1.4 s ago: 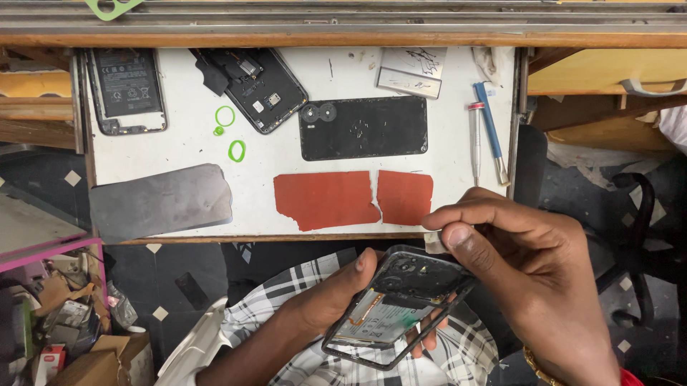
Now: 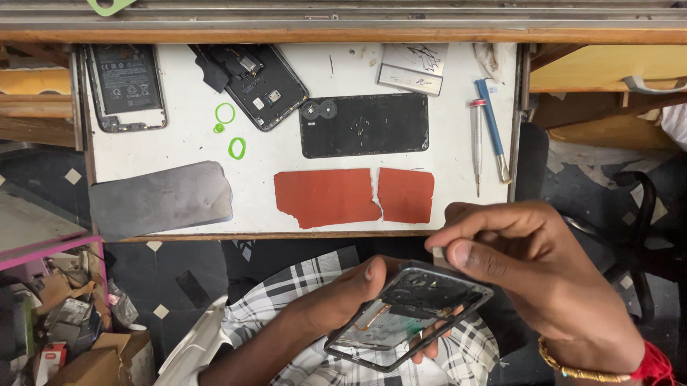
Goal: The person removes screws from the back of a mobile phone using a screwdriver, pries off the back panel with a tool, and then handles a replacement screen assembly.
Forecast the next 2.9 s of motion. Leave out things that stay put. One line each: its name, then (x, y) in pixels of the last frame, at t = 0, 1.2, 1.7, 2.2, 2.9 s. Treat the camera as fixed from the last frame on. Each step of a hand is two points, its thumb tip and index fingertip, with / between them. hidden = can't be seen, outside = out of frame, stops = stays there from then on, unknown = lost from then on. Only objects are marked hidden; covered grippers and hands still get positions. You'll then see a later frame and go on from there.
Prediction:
black phone with exposed battery: (406, 315) (406, 304) (401, 311) (399, 324) (389, 327)
small flat metal pry tool: (441, 256) hidden (435, 243) (424, 268) (410, 273)
left hand: (370, 262)/(443, 312) (373, 241)/(437, 278) (371, 256)/(444, 297) (377, 280)/(442, 314) (372, 277)/(425, 327)
right hand: (450, 251)/(435, 244) (433, 261)/(433, 217) (453, 248)/(435, 232) (439, 269)/(422, 251) (429, 288)/(410, 265)

